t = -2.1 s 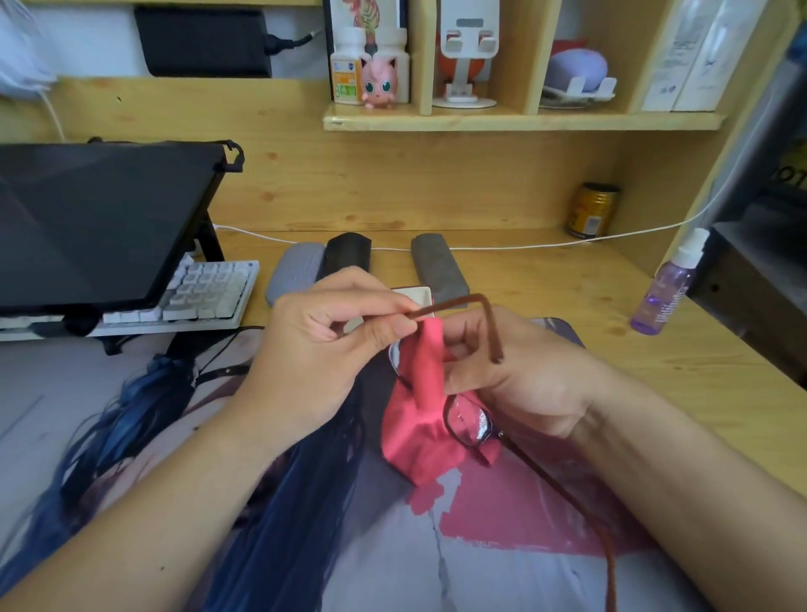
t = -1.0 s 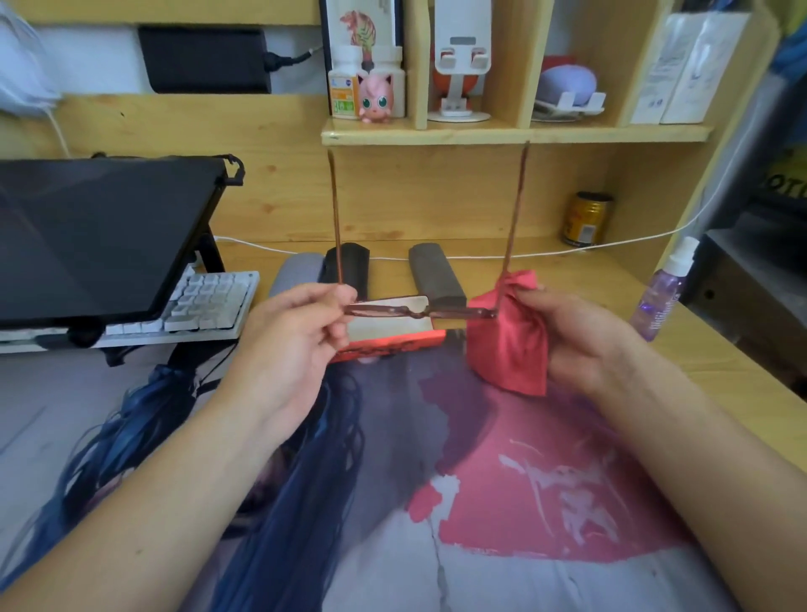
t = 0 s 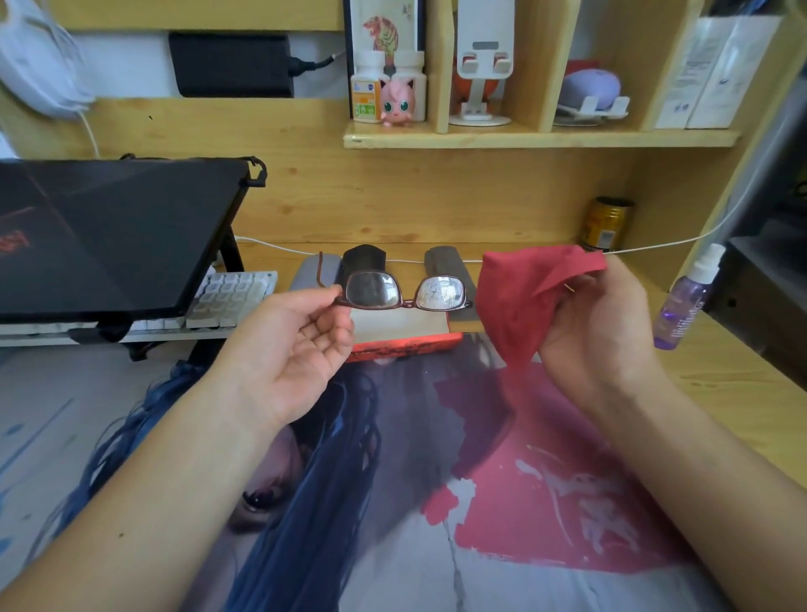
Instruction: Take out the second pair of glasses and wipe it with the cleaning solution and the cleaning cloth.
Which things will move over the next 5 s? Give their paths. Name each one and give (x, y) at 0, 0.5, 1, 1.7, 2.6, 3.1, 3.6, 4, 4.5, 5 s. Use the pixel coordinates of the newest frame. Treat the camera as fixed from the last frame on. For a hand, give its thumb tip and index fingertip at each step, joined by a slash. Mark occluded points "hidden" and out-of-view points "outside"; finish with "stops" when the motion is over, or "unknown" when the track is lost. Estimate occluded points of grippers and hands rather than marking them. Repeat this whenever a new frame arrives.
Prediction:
brown-framed glasses: (407, 297) (440, 324) (439, 330) (444, 331) (437, 333) (443, 337) (440, 335) (438, 318) (416, 288) (436, 331)
pink-red cleaning cloth: (523, 300) (466, 341) (472, 345) (472, 354) (476, 351) (461, 354) (465, 352) (476, 320) (543, 325) (498, 354)
left hand: (342, 293)/(347, 291) (376, 304)/(379, 310) (370, 305)/(376, 305) (377, 309)/(385, 309) (370, 309)/(375, 307) (381, 316)/(388, 313) (377, 318)/(388, 310) (379, 311)/(388, 304) (346, 300)/(352, 294) (378, 300)/(383, 294)
right hand: (578, 256)/(537, 257) (468, 339)/(448, 324) (471, 348)/(467, 353) (463, 354)/(462, 327) (466, 354)/(461, 343) (456, 345)/(462, 349) (455, 350)/(462, 346) (474, 284)/(472, 315) (565, 265)/(539, 289) (494, 306)/(483, 313)

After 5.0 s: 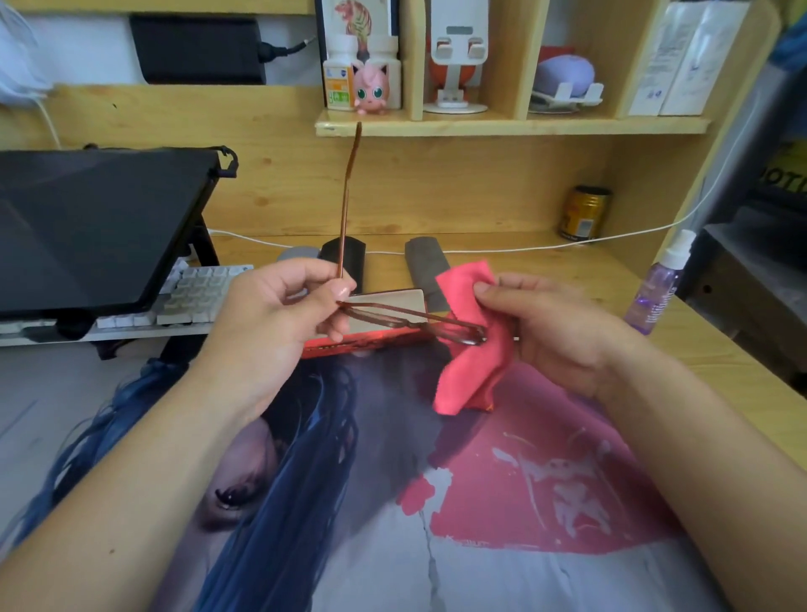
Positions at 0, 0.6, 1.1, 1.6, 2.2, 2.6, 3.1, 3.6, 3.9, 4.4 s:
brown-framed glasses: (411, 322) (407, 331) (399, 327) (403, 336) (392, 340) (397, 345) (400, 353) (411, 374) (435, 394) (435, 412)
pink-red cleaning cloth: (474, 343) (468, 367) (472, 369) (483, 313) (424, 381) (433, 402) (442, 423) (444, 414) (433, 391) (408, 405)
left hand: (350, 291)/(355, 285) (339, 273)/(353, 265) (331, 270)/(340, 267) (318, 268)/(332, 259) (332, 269)/(345, 276) (338, 276)/(346, 276) (351, 280)/(360, 281) (368, 295)/(379, 297) (393, 311)/(397, 324) (400, 313)/(405, 321)
right hand: (470, 295)/(458, 302) (438, 344)/(439, 351) (450, 340)/(457, 344) (504, 253)/(496, 277) (417, 364)/(424, 345) (417, 384)/(417, 385) (413, 383)/(417, 388) (425, 364)/(425, 384) (415, 331)/(389, 347) (402, 399)/(388, 398)

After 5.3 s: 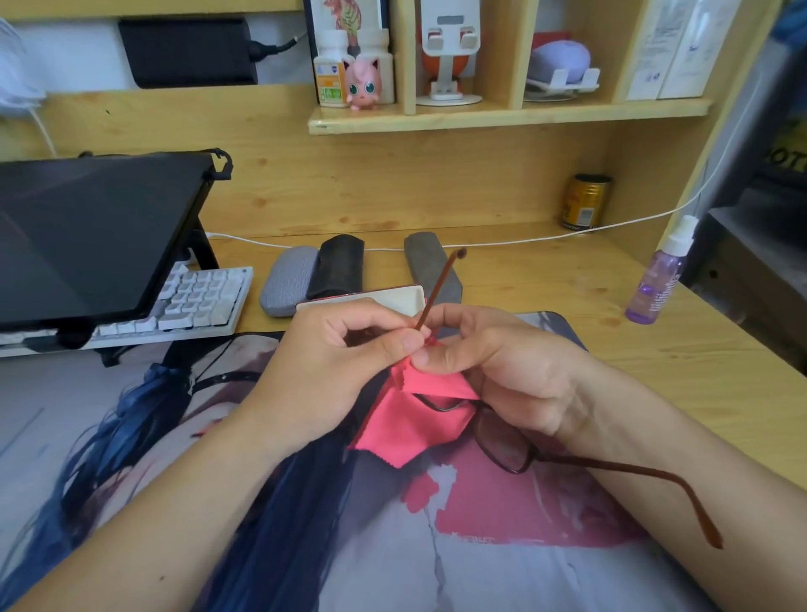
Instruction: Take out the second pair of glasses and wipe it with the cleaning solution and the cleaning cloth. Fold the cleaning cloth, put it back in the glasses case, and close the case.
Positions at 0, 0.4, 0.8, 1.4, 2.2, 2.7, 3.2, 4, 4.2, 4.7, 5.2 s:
brown-framed glasses: (472, 409) (432, 425) (470, 396) (375, 299) (387, 290) (405, 294) (405, 313) (415, 320) (444, 298) (400, 371) (422, 418)
pink-red cleaning cloth: (414, 406) (419, 416) (417, 403) (497, 345) stops
left hand: (420, 335)/(428, 336) (401, 320)/(412, 325) (419, 320)/(431, 319) (292, 259)/(304, 253) (309, 261)/(322, 259) (334, 283)/(349, 269) (339, 293)/(362, 286) (358, 303)/(378, 295) (308, 271)/(329, 268) (306, 287)/(325, 288) (323, 294)/(341, 300)
right hand: (409, 375)/(399, 333) (420, 405)/(383, 360) (409, 365)/(402, 330) (526, 229)/(507, 246) (464, 278)/(448, 273) (471, 276)/(461, 271) (440, 308)/(431, 303) (448, 305)/(437, 306) (472, 288)/(462, 286) (438, 348)/(453, 367) (493, 350)/(500, 364)

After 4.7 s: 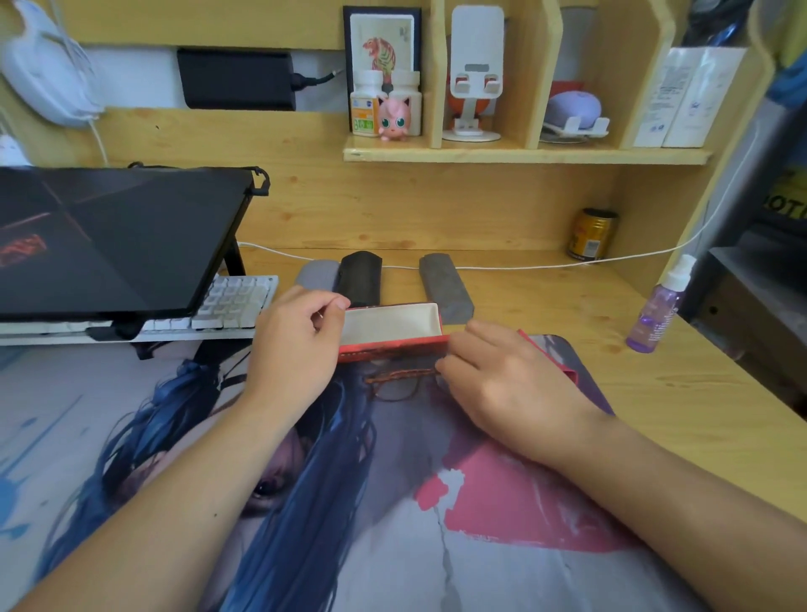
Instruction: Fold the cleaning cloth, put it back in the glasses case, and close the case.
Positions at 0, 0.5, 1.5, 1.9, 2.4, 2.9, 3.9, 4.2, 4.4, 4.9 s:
brown-framed glasses: (416, 380) (433, 417) stops
pink-red cleaning cloth: (555, 362) (555, 362) (476, 347) (410, 353) (437, 349) (484, 497) (466, 523) (480, 545) (479, 532) (468, 491)
left hand: (334, 297)/(350, 300) (349, 305)/(365, 312) (398, 290)/(441, 277) (406, 312)/(435, 292) (378, 295)/(372, 282) (406, 538)/(400, 512) (396, 482)/(384, 477) outside/(434, 563) (423, 555)/(416, 567) (402, 462)/(402, 485)
right hand: (452, 361)/(465, 379) (503, 365)/(508, 380) (476, 263)/(467, 287) (431, 283)/(431, 303) (490, 283)/(482, 291) (584, 528)/(565, 524) (506, 467)/(512, 464) (520, 605)/(522, 549) (531, 553)/(538, 554) (508, 452)/(515, 468)

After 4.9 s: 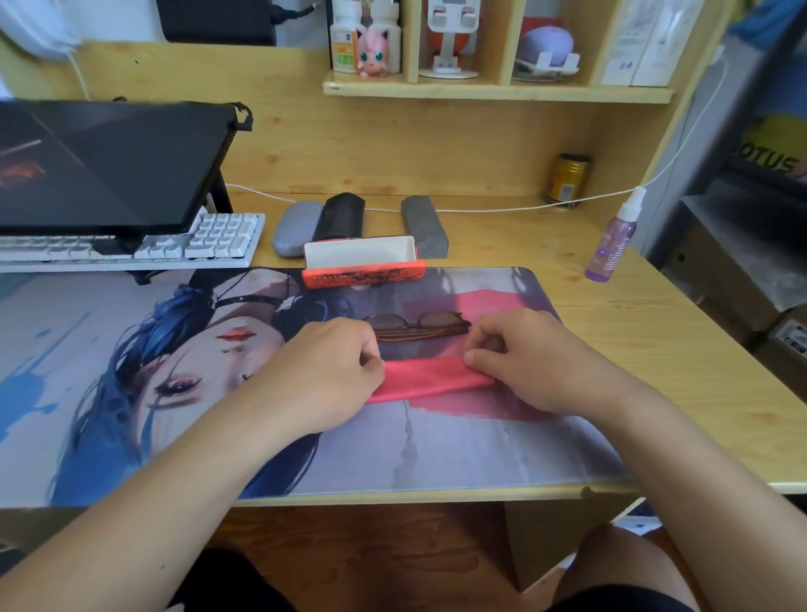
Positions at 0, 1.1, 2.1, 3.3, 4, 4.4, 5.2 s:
brown-framed glasses: (415, 327) (415, 327) (415, 327) (415, 327) (415, 327) (394, 319) (363, 261)
pink-red cleaning cloth: (429, 377) (404, 330) (383, 309) (389, 295) (392, 296) (371, 294) (371, 294)
left hand: (374, 357)/(374, 374) (350, 321)/(343, 316) (305, 298)/(322, 284) (322, 304)/(345, 297) (325, 292)/(368, 278) (331, 292)/(352, 280) (323, 297)/(338, 292)
right hand: (466, 351)/(470, 362) (459, 305)/(460, 302) (405, 274)/(411, 270) (427, 266)/(394, 260) (423, 324)/(424, 300) (406, 325)/(410, 317) (380, 267)/(389, 272)

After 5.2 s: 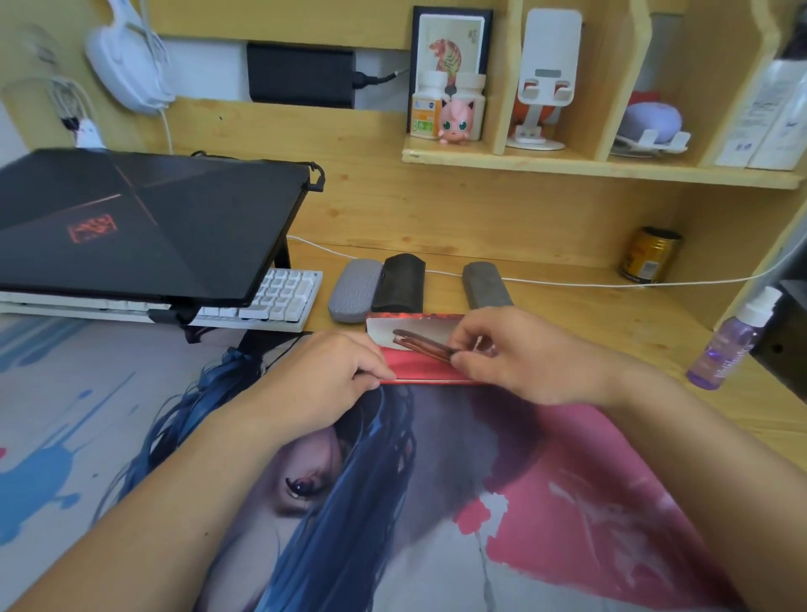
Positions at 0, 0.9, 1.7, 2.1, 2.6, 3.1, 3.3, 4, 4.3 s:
brown-framed glasses: (431, 347) (413, 339) (403, 352) (409, 354) (426, 352) (426, 352) (426, 352) hidden hidden
red glasses case: (416, 350) (416, 350) (416, 350) (416, 350) (423, 338) (422, 334) (424, 337) (432, 354) (436, 364)
left hand: (380, 379)/(396, 375) (374, 366)/(396, 362) (366, 365)/(379, 354) (368, 369)/(380, 359) (373, 346)/(357, 322) (391, 370)/(371, 293) (389, 373)/(373, 297) (386, 367)/(383, 339) (384, 378)/(387, 349)
right hand: (451, 358)/(461, 363) (419, 344)/(430, 342) (446, 344)/(439, 352) (442, 342)/(435, 341) (481, 357)/(491, 315) (478, 340)/(482, 313) (479, 338)/(486, 306) (474, 371)/(488, 342) (467, 399)/(479, 362)

